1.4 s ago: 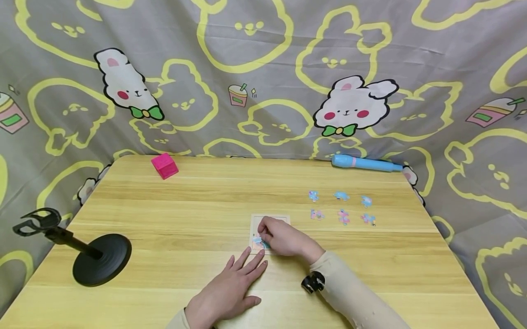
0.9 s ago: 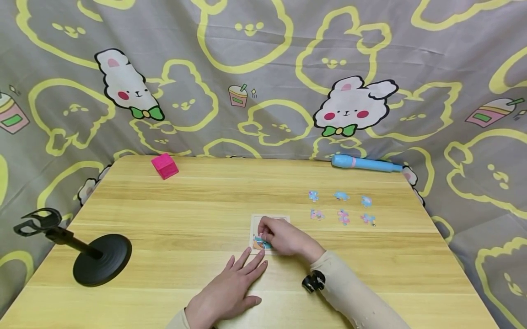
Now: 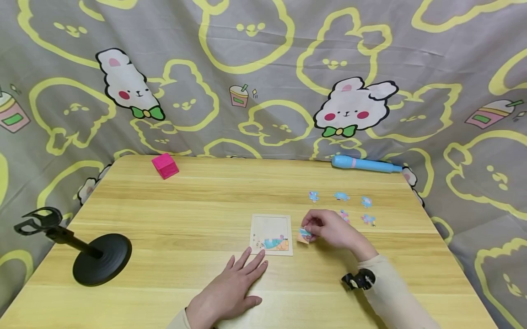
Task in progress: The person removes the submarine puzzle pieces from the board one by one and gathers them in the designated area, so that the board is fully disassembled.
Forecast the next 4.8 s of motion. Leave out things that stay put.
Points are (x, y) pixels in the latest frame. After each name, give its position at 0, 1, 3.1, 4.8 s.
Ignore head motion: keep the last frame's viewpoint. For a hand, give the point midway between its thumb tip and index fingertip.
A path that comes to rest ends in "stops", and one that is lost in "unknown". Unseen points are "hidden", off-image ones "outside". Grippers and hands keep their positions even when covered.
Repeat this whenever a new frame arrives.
orange and blue corner puzzle piece: (304, 236) (317, 239) stops
turquoise edge puzzle piece: (273, 243) (273, 243) (270, 243) (345, 243)
right hand: (306, 230) (318, 229) (274, 243) (346, 238)

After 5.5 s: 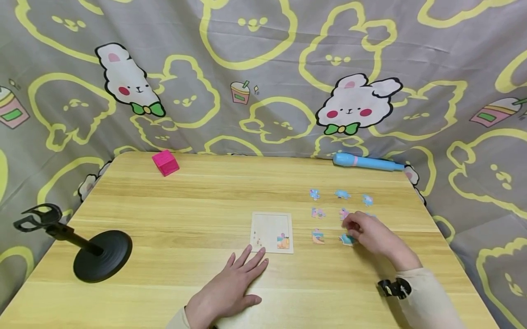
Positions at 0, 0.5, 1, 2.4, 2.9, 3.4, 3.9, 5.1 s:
orange, blue and pink puzzle piece: (283, 242) (283, 242) (283, 242) (283, 243) (295, 239) (326, 234) (361, 239) (374, 242)
right hand: (346, 230) (304, 234) (281, 246) (282, 240) (293, 235) (326, 229) (363, 232) (374, 236)

